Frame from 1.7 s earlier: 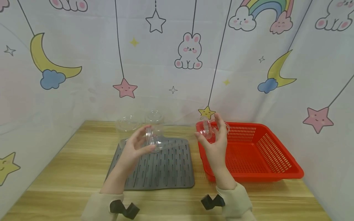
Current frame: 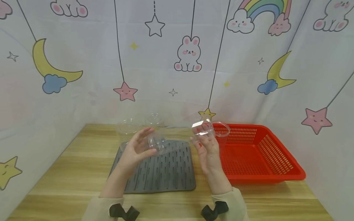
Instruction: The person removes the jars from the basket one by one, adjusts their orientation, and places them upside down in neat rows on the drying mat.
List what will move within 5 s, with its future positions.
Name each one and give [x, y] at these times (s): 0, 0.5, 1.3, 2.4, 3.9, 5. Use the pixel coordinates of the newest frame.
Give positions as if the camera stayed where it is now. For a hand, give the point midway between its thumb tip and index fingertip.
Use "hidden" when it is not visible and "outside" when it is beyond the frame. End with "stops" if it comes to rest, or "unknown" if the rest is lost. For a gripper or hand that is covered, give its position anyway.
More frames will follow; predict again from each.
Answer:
left hand: [151, 138] [126, 131] [112, 137] [115, 148] stops
right hand: [198, 128] [192, 124] [180, 122] [175, 125] [176, 124] [198, 115]

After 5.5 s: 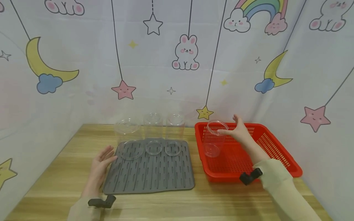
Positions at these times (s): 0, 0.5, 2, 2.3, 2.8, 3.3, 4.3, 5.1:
wide clear plastic jar: [215, 139] [215, 139] [216, 137] [220, 132] [222, 119] [203, 116] [174, 138] [169, 141]
left hand: [112, 150] [111, 150] [109, 149] [105, 145] [102, 135] [117, 130] [147, 137] [148, 139]
right hand: [223, 121] [218, 134] [215, 131] [219, 125] [218, 114] [199, 115] [158, 140] [157, 143]

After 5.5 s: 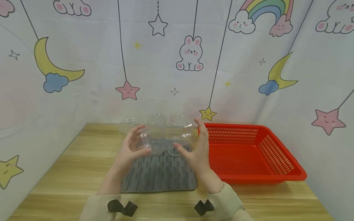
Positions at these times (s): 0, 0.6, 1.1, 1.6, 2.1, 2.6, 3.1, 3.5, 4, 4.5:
wide clear plastic jar: [169, 139] [169, 139] [168, 138] [165, 135] [152, 141] [141, 149] [132, 159] [129, 162] stops
left hand: [146, 136] [147, 136] [147, 136] [144, 135] [119, 129] [110, 130] [106, 133] stops
right hand: [181, 129] [185, 130] [180, 132] [177, 131] [162, 134] [144, 143] [134, 151] [129, 154] [125, 155] [130, 152]

